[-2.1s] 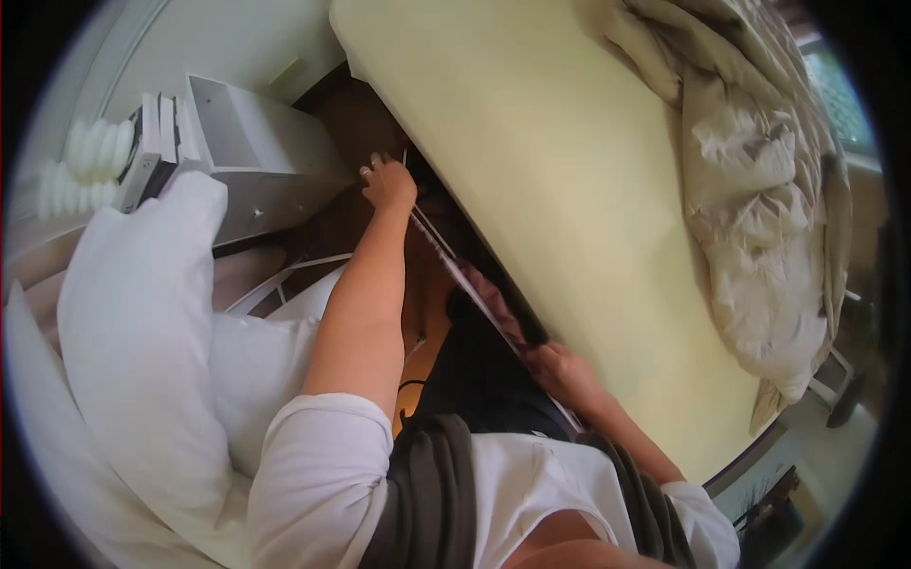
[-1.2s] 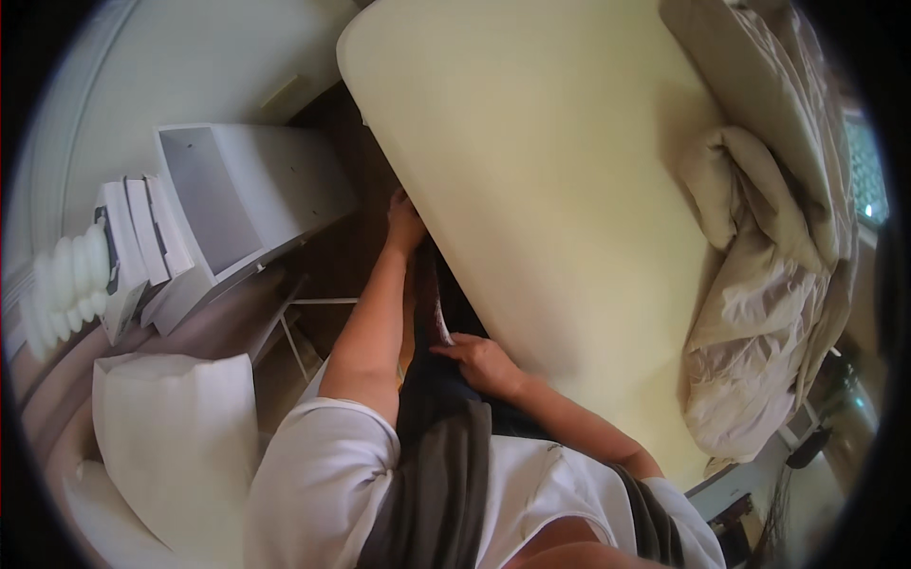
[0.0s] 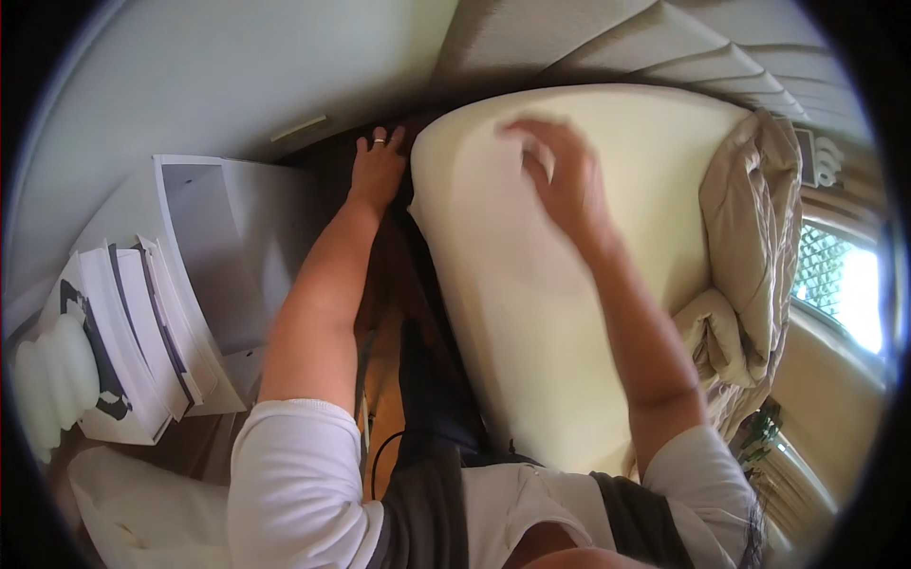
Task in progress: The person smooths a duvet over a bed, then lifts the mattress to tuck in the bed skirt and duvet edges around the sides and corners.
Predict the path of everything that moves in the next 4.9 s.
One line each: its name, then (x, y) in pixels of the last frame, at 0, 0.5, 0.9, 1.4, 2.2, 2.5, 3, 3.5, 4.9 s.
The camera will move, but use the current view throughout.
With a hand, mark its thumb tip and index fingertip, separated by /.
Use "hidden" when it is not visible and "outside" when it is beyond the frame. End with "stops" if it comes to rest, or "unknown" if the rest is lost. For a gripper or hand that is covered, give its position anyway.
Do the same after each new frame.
brown bed skirt: (406, 256) (413, 213) (409, 217) (453, 93) (418, 177) (422, 189) (416, 165) (441, 204) (418, 283)
left hand: (398, 162)/(404, 160) (406, 112)/(429, 79) (413, 127)/(431, 89) (407, 136)/(441, 106) (412, 107)/(413, 95) (402, 111)/(399, 102) (420, 197)/(416, 197) (390, 157)/(393, 155) (433, 288)/(410, 265)
right hand: (531, 164)/(512, 145) (514, 98)/(521, 106) (502, 109)/(506, 106) (531, 90)/(531, 82) (587, 61)/(586, 74) (603, 65)/(606, 68) (486, 94)/(483, 95) (496, 89)/(498, 88) (487, 397)/(477, 374)

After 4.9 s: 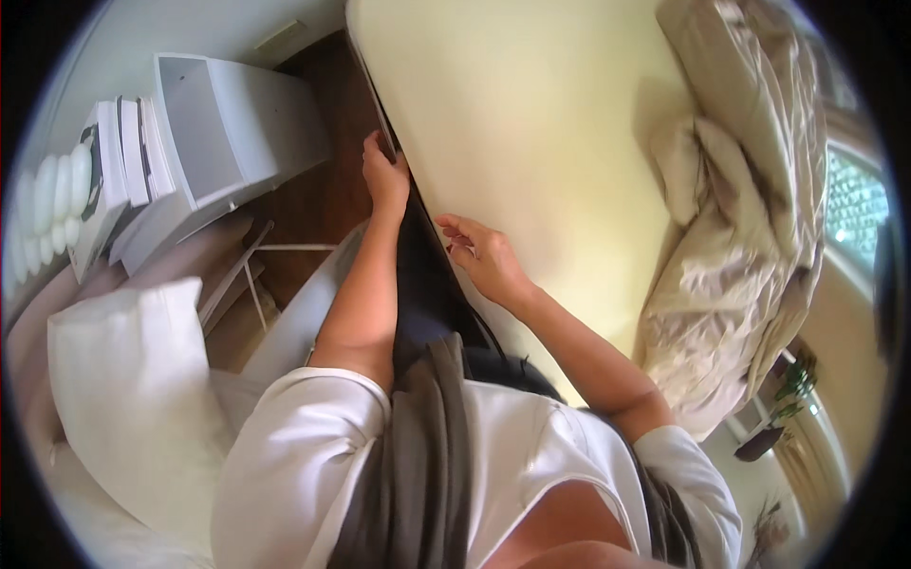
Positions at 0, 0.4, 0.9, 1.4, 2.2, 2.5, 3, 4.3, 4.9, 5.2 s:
brown bed skirt: (391, 142) (449, 275) (460, 331) (486, 396) (514, 443) (508, 430) (507, 424) hidden hidden hidden
beige duvet: (740, 228) (740, 228) (740, 228) (740, 228) (740, 228) (740, 228) (740, 228) (709, 318) (709, 408) (744, 354)
left hand: (407, 148)/(383, 127) (441, 235)/(411, 199) (423, 207)/(392, 174) (452, 275)/(434, 254) (488, 352)/(482, 334) (481, 355)/(483, 337) (472, 363)/(472, 355) (599, 155)/(588, 167) (583, 440)/(582, 425) (622, 267)/(619, 281)
right hand: (457, 244)/(446, 217) (455, 330)/(462, 296) (486, 407)/(487, 400) (498, 441)/(500, 441) (541, 475)/(548, 475) (533, 476)/(543, 473) (541, 481)/(548, 477) (628, 413)/(630, 392) (609, 429)/(606, 405) (621, 478)/(626, 451)

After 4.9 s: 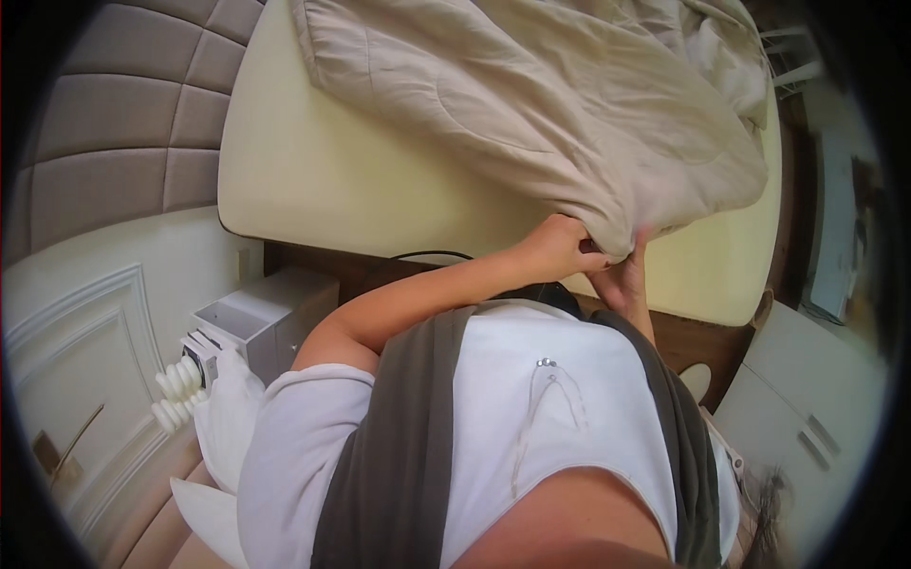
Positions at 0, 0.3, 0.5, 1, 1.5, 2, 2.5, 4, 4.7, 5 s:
beige duvet: (555, 100) (496, 69) (465, 35) (404, 27) (417, 31) (384, 31) (416, 107) (312, 111) (307, 142) (334, 141)
left hand: (598, 252)/(592, 243) (459, 139)/(481, 143) (359, 51)/(388, 49) (273, 180)/(283, 162) (248, 205)/(271, 195) (100, 201)/(112, 182) (240, 270)/(244, 269) (125, 225)/(127, 228) (180, 240)/(179, 241) (205, 244)/(203, 245)
right hand: (636, 218)/(610, 206) (651, 238)/(625, 215) (736, 325)/(708, 242) (614, 185)/(607, 177) (532, 212)/(517, 217) (660, 113)/(652, 102) (549, 287)/(542, 291) (640, 265)/(662, 257) (552, 273)/(568, 265) (544, 277)/(555, 272)

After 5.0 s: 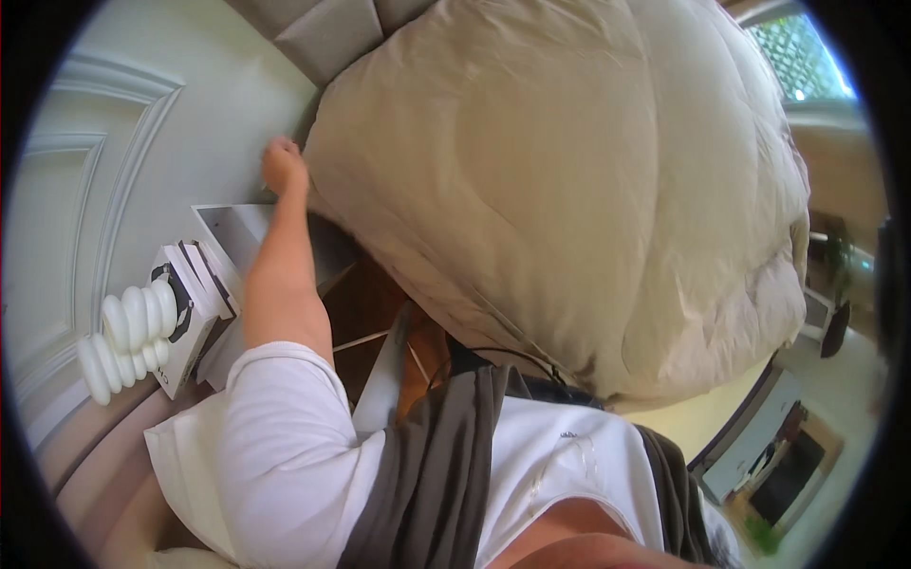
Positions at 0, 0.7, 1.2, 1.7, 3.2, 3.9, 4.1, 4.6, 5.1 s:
beige duvet: (569, 192) (674, 298) (712, 342) (670, 356) (663, 404) (702, 464) (708, 457) (706, 432) (702, 425)
left hand: (300, 132)/(294, 130) (640, 367)/(654, 350) (671, 414)/(671, 405) (606, 446)/(630, 426) (591, 456)/(600, 442) (674, 499)/(687, 493) (688, 508)/(697, 503) (661, 475)/(666, 472) (690, 454)/(696, 444)
right hand: (598, 392)/(602, 389) (641, 380)/(639, 379) (753, 402)/(756, 385) (659, 458)/(658, 444) (645, 494)/(652, 484) (680, 497)/(676, 496) (688, 466)/(685, 461) (706, 468)/(711, 465) (688, 473)/(688, 470)

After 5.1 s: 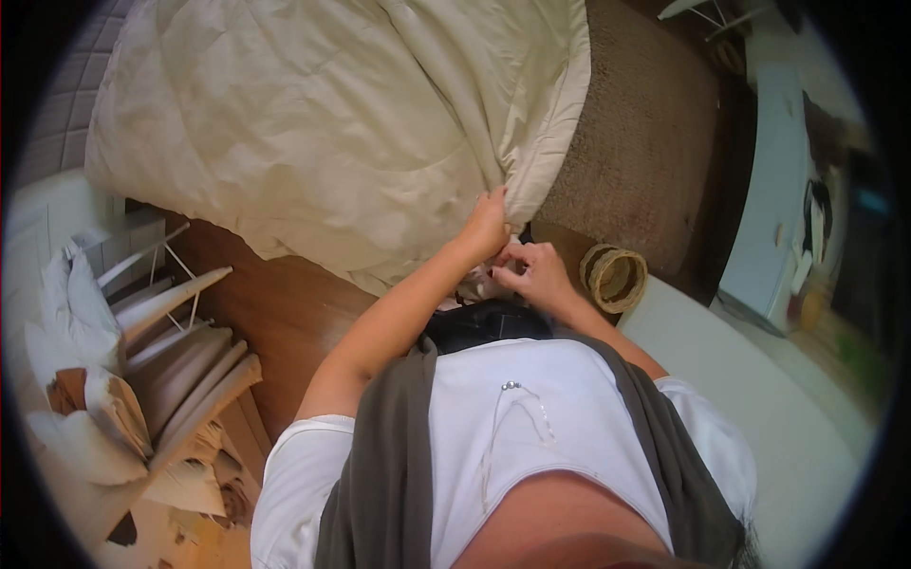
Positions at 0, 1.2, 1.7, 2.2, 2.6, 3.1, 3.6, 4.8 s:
beige duvet: (349, 128) (372, 113) (420, 139) (408, 152) (408, 152) (391, 45) outside outside
left hand: (504, 222)/(507, 195) (407, 291)/(406, 288) (419, 301)/(416, 305) (404, 313)/(394, 314) (512, 127)/(477, 87) (507, 140)/(457, 98) (508, 167)/(455, 125) outside
right hand: (503, 263)/(511, 258) (437, 208)/(436, 205) (452, 222)/(452, 221) (519, 111)/(514, 97) (566, 16)/(577, 11) (588, 17)/(588, 13) outside outside

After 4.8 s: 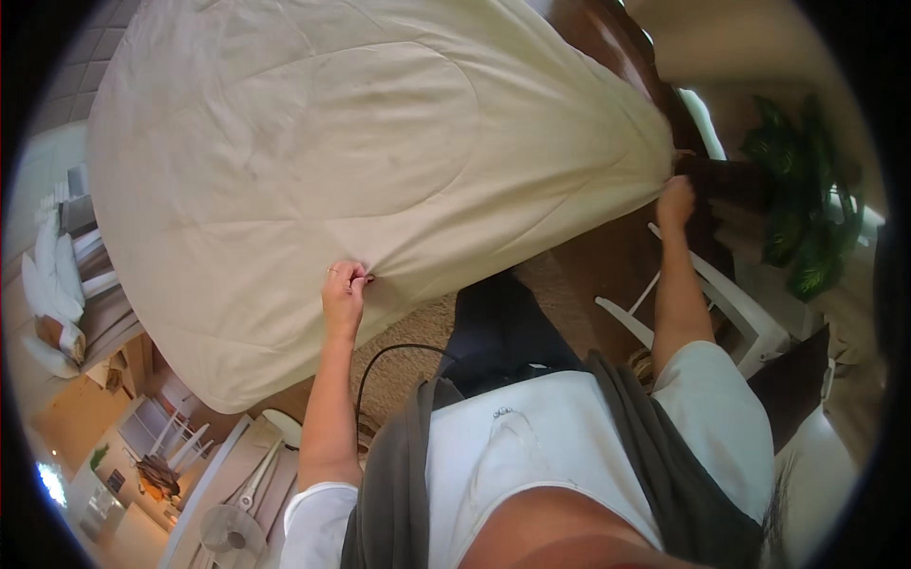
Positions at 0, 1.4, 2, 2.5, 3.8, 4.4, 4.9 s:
beige duvet: (349, 171) (443, 170) (440, 211) (345, 158) (304, 125) (290, 91) (276, 87)
left hand: (361, 279)/(358, 275) (463, 289)/(472, 278) (518, 263)/(509, 265) (507, 185)/(479, 175) unknown
right hand: (672, 174)/(674, 175) (591, 100)/(588, 98) (595, 170)/(596, 173) (522, 80)/(518, 70) outside outside outside

